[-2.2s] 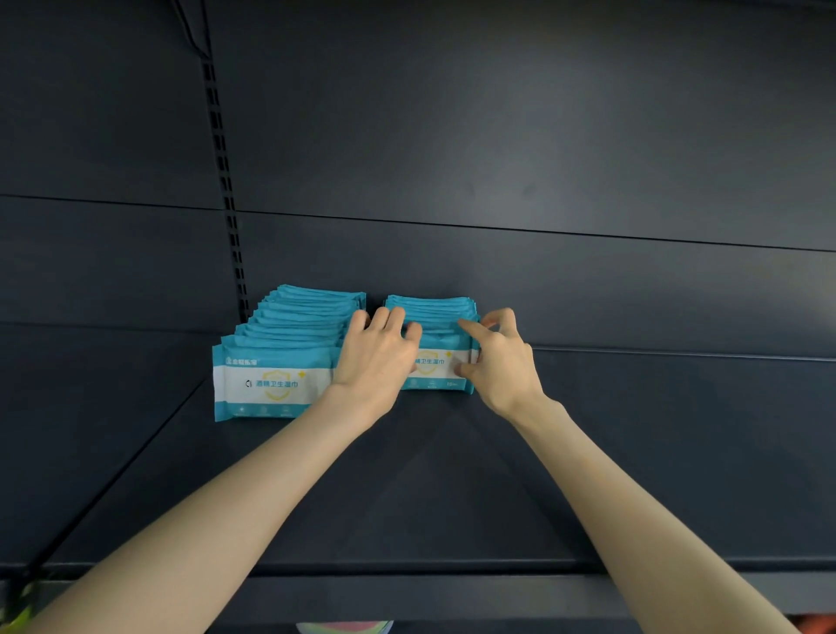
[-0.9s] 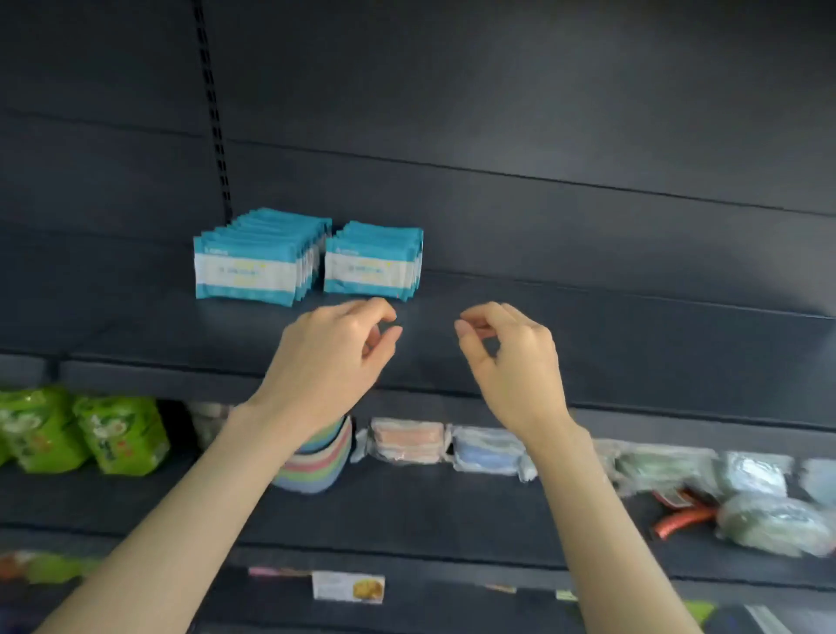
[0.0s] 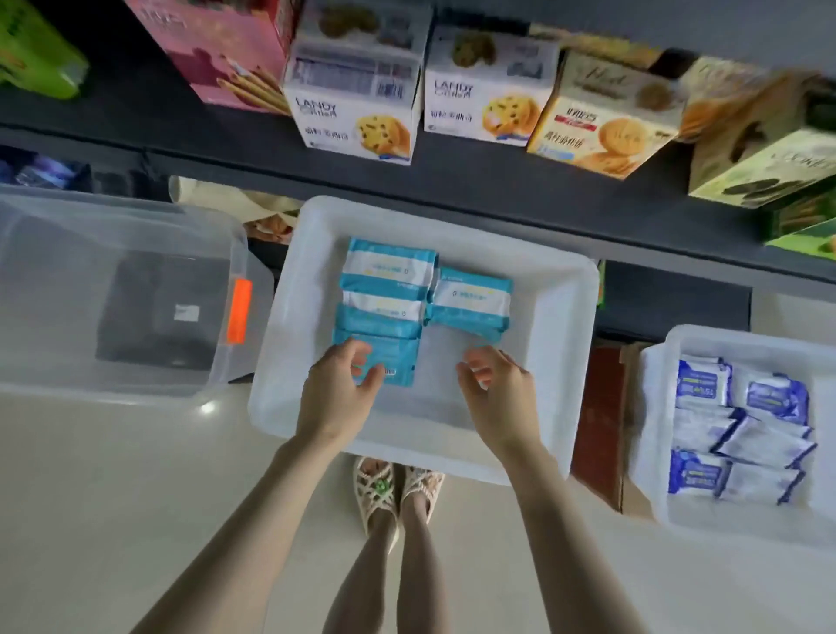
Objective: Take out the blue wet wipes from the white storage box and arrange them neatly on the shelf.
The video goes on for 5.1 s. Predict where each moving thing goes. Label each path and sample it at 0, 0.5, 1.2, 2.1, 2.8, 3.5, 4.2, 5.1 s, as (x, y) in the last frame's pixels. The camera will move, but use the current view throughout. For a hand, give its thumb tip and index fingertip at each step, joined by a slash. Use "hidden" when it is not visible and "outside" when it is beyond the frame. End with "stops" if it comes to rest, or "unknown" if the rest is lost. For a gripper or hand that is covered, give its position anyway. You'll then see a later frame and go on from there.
blue wet wipes pack: (381, 358) (379, 359) (489, 381) hidden hidden hidden hidden hidden
left hand: (378, 365)/(367, 349) (376, 339)/(352, 337) (328, 323)/(326, 308) unknown
right hand: (462, 363)/(463, 357) (388, 355)/(406, 347) (528, 328)/(548, 319) unknown

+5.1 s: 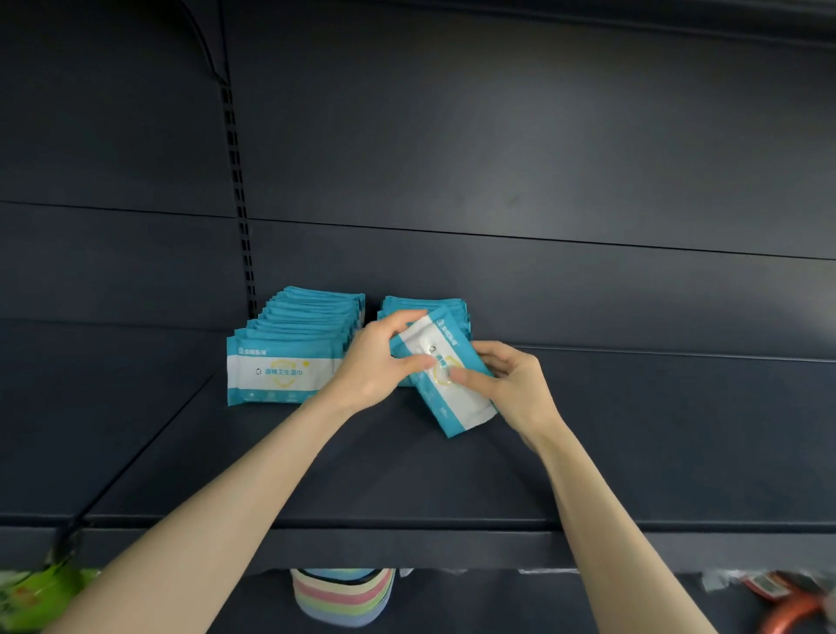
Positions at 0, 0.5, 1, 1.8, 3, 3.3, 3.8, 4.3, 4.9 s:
blue wet wipes pack: (444, 371) (439, 357) (427, 366) (428, 364) hidden hidden hidden hidden hidden
left hand: (433, 355)/(427, 307) (412, 363)/(401, 346) (413, 371)/(409, 312) (417, 362)/(412, 309) outside outside outside outside outside
right hand: (448, 374)/(455, 348) (461, 364)/(474, 351) (444, 359)/(463, 332) (440, 376)/(445, 313) outside outside outside outside outside

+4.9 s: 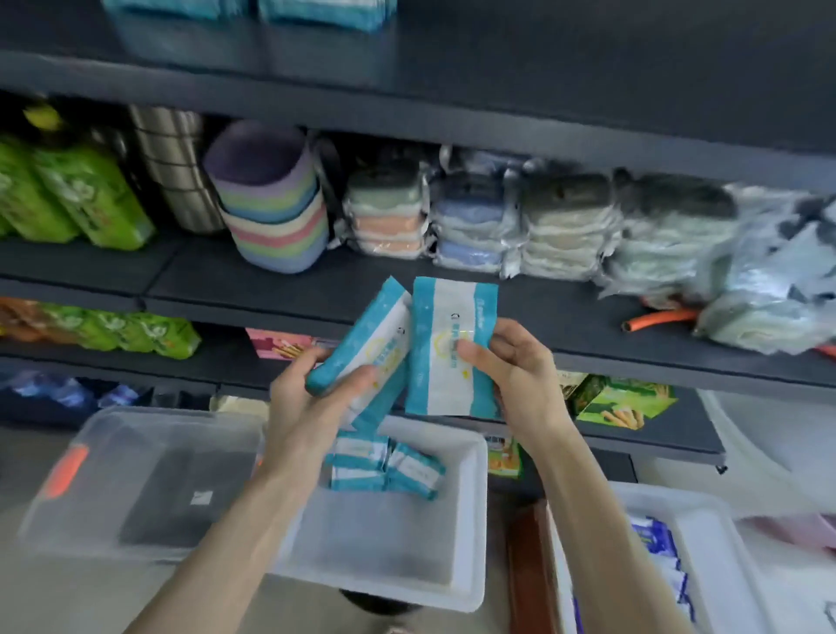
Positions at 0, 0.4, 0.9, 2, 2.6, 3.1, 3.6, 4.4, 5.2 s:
blue wet wipes pack: (368, 350) (387, 95) outside (466, 18) (472, 8) outside stops
blue wet wipes pack: (453, 346) (522, 115) outside outside outside hidden hidden hidden hidden
left hand: (381, 366)/(358, 357) (387, 89)/(364, 89) outside outside outside outside outside (390, 288)/(393, 294) (362, 470)/(338, 458)
right hand: (458, 346)/(461, 331) (543, 92)/(542, 45) outside outside outside outside outside (450, 278)/(448, 280) (414, 480)/(426, 460)

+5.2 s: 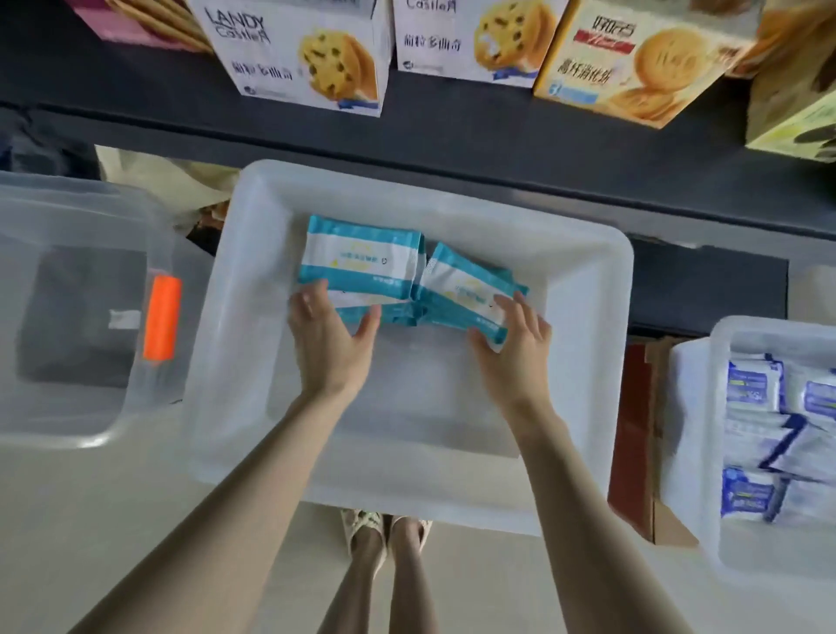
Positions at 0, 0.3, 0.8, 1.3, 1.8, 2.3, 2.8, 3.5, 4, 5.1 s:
blue wet wipes pack: (362, 258) (369, 262) (345, 354) hidden hidden hidden hidden hidden hidden hidden
blue wet wipes pack: (466, 293) (465, 293) (484, 354) hidden hidden hidden hidden hidden hidden hidden
left hand: (372, 307)/(326, 281) (375, 271)/(306, 235) (342, 339)/(330, 321) unknown
right hand: (475, 326)/(496, 289) (461, 312)/(504, 282) (479, 370)/(481, 356) unknown

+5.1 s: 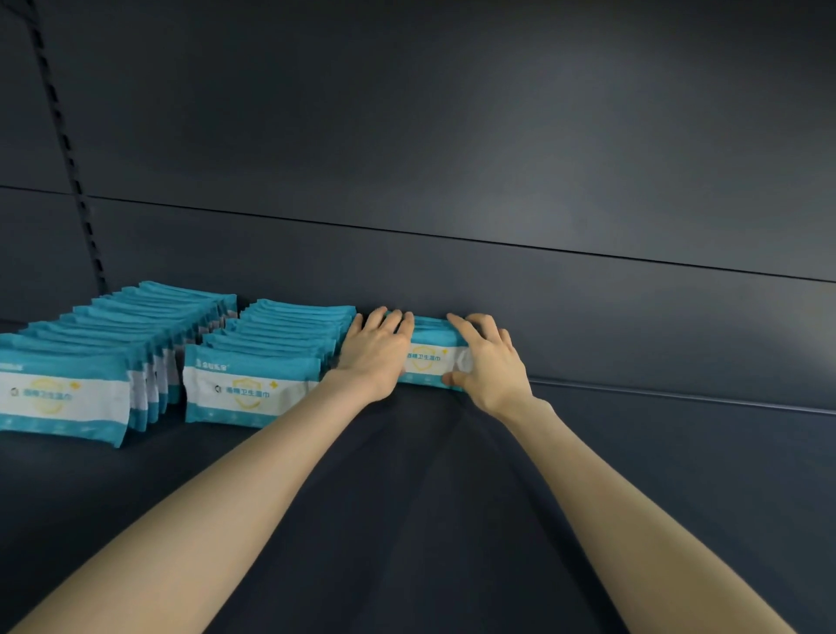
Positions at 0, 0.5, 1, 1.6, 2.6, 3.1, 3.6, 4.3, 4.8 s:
blue wet wipes pack: (428, 356) (432, 360) (411, 362) (411, 362) (411, 362) (411, 362) (411, 362) (411, 362) hidden
blue wet wipes pack: outside outside outside outside outside outside outside (361, 466) (416, 376)
blue wet wipes pack: outside outside outside outside outside outside outside (497, 418) (509, 348)
left hand: (400, 358)/(406, 299) (413, 337)/(412, 285) outside outside outside outside outside (352, 465)/(334, 441) (398, 357)/(395, 337)
right hand: (444, 372)/(451, 309) (450, 339)/(465, 297) outside outside outside outside outside (498, 445)/(499, 418) (512, 357)/(515, 347)

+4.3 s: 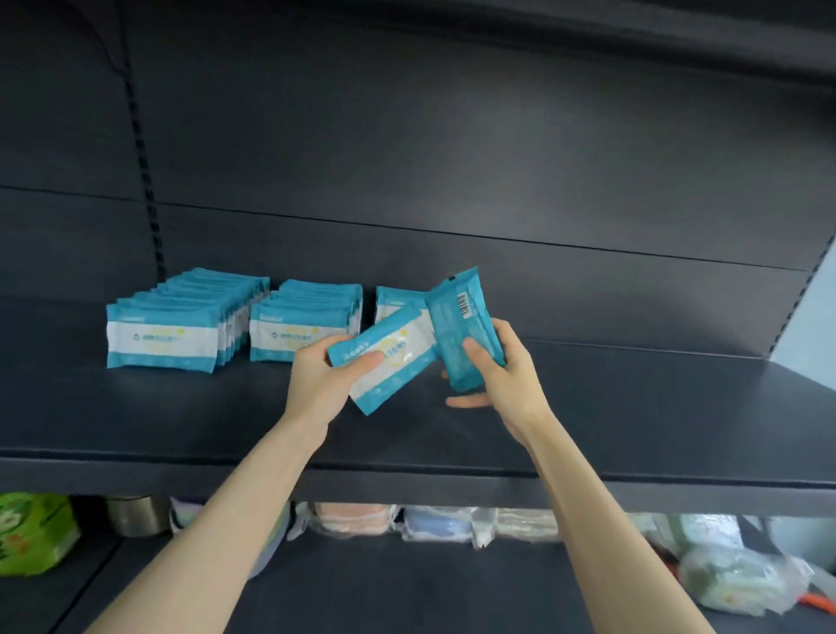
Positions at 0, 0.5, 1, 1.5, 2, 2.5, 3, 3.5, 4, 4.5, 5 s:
blue wet wipes pack: (388, 356) (410, 327) (414, 322) (425, 301) hidden hidden hidden hidden hidden hidden hidden
blue wet wipes pack: (465, 329) (475, 302) (471, 307) (451, 325) (421, 314) (432, 300) (416, 327) stops
left hand: (383, 354)/(373, 341) (398, 313)/(395, 300) (400, 308)/(396, 295) (441, 295)/(426, 287) (413, 320)/(396, 272) (422, 317)/(416, 317) (396, 310)/(395, 299) (389, 323)/(395, 294) (375, 341)/(385, 293) (392, 305)/(393, 278) (387, 520)/(380, 518)
right hand: (465, 340)/(466, 326) (476, 308)/(478, 302) (474, 314)/(480, 311) (452, 331)/(454, 323) (428, 327)/(444, 287) (433, 322)/(441, 320) (428, 323)/(439, 317) (431, 319)/(447, 298) (428, 321)/(439, 288) (435, 309)/(444, 278) (453, 509)/(449, 509)

